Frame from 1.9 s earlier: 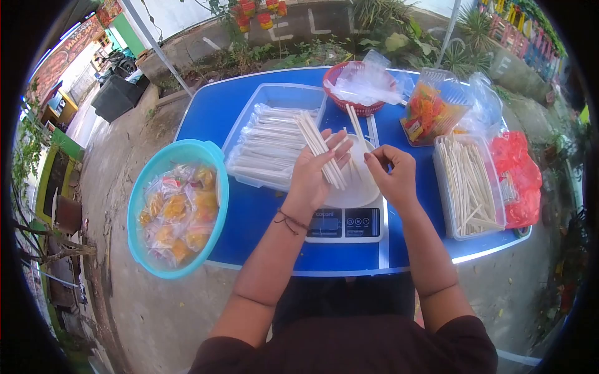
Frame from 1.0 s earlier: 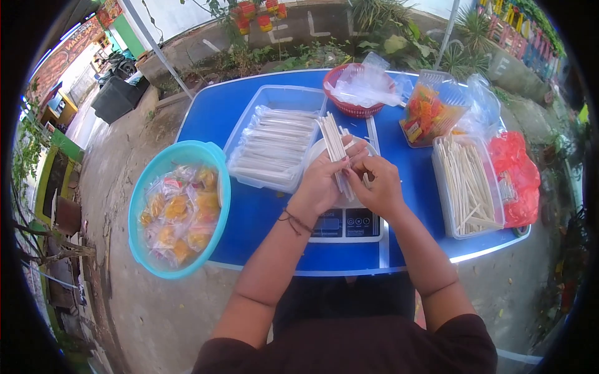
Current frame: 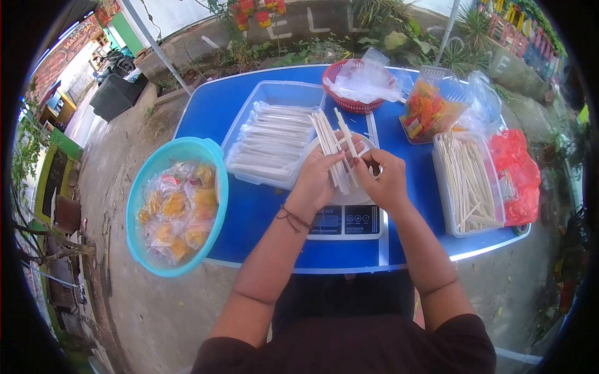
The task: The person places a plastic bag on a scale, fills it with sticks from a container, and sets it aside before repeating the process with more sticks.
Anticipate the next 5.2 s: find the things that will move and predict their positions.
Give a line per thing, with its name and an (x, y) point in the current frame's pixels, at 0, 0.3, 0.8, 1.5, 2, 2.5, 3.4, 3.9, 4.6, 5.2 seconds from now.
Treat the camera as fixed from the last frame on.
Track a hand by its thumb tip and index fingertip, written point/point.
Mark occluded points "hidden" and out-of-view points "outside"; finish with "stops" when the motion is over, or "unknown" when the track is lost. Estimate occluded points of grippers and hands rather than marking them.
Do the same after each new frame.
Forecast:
bundle of pale wooden sticks: (330, 151) (324, 150) (329, 153) (316, 147) (316, 147) (333, 149) (327, 150) (316, 145) (322, 146) (328, 148)
left hand: (341, 152)/(343, 133) (331, 148)/(332, 131) (336, 149)/(338, 132) (323, 144)/(323, 128) (323, 145)/(323, 128) (343, 154)/(348, 131) (339, 150)/(341, 128) (324, 146)/(323, 125) (335, 146)/(336, 126) (343, 151)/(342, 130)
right hand: (358, 162)/(364, 166) (370, 152)/(373, 156) (365, 155)/(368, 158) (370, 153)/(374, 158) (366, 156)/(373, 163) (353, 167)/(360, 169) (361, 157)/(364, 161) (362, 159)/(368, 164) (349, 174)/(355, 174) (351, 169)/(355, 170)

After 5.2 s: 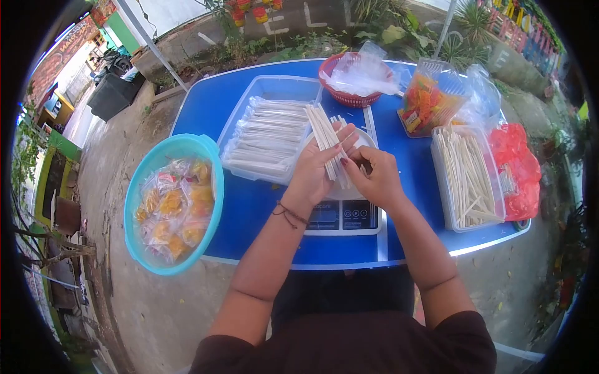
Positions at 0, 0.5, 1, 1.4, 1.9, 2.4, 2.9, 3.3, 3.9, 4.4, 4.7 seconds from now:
bundle of pale wooden sticks: (325, 142) (323, 144) (315, 140) (322, 140) (309, 139) (324, 140) (308, 139) (305, 140) (306, 141) (309, 141) (317, 139)
left hand: (339, 145)/(339, 124) (337, 144)/(335, 123) (330, 140)/(326, 120) (339, 143)/(338, 121) (319, 137)/(320, 119) (337, 142)/(339, 120) (319, 141)/(319, 120) (315, 140)/(315, 121) (315, 140)/(316, 121) (319, 139)/(322, 121) (328, 140)/(334, 122)
right hand: (348, 163)/(352, 164) (356, 156)/(359, 159) (354, 159)/(360, 163) (346, 164)/(352, 165) (357, 155)/(364, 159) (345, 165)/(350, 167) (357, 154)/(361, 159) (357, 154)/(362, 159) (359, 154)/(363, 159) (347, 166)/(356, 165) (342, 172)/(351, 171)

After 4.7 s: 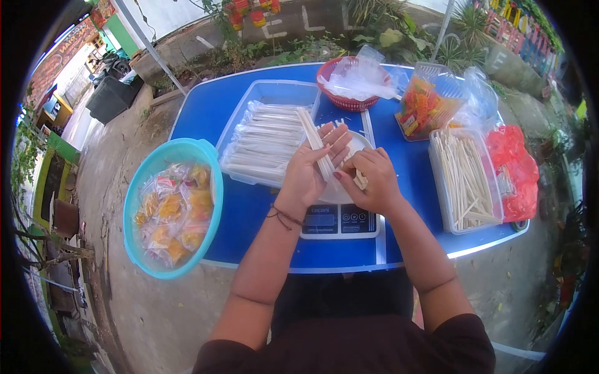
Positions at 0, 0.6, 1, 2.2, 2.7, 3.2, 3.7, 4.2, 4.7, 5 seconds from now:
bundle of pale wooden sticks: (315, 144) (313, 144) (304, 143) (428, 159) hidden hidden hidden hidden hidden hidden
small clear plastic bag: hidden hidden hidden hidden hidden (367, 172) (346, 170) (349, 173) stops
left hand: (327, 144)/(332, 126) (328, 143)/(329, 125) (315, 138)/(314, 123) (417, 194)/(422, 178) (457, 197)/(465, 173) (349, 172)/(358, 161) (332, 169)/(334, 159) (333, 171)/(336, 162) stops
right hand: (340, 176)/(350, 175) (353, 162)/(358, 166) (351, 166)/(363, 169) (426, 160)/(426, 163) (485, 159)/(494, 159) (373, 168)/(374, 157) (347, 171)/(349, 153) (347, 171)/(348, 158) stops

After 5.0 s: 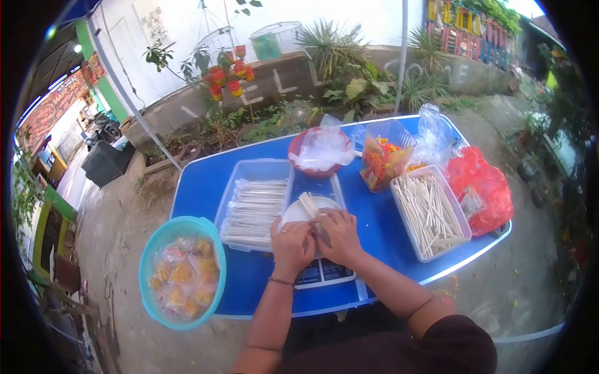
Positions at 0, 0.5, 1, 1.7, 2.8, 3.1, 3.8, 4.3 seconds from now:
small clear plastic bag: (320, 235) (320, 235) (320, 232) (328, 219) (341, 164) (321, 249) (309, 282) (306, 284)
left hand: (309, 235)/(312, 228) (311, 234)/(312, 228) (311, 232)/(311, 227) (320, 215)/(320, 211) (332, 170)/(326, 169) (304, 207)/(309, 208) (319, 264)/(319, 261) (323, 274)/(320, 265)
right hand: (319, 235)/(317, 222) (320, 238)/(315, 222) (320, 238)/(314, 220) (328, 223)/(325, 206) (344, 167)/(347, 156) (324, 226)/(322, 230) (320, 249)/(315, 236) (321, 247)/(320, 242)

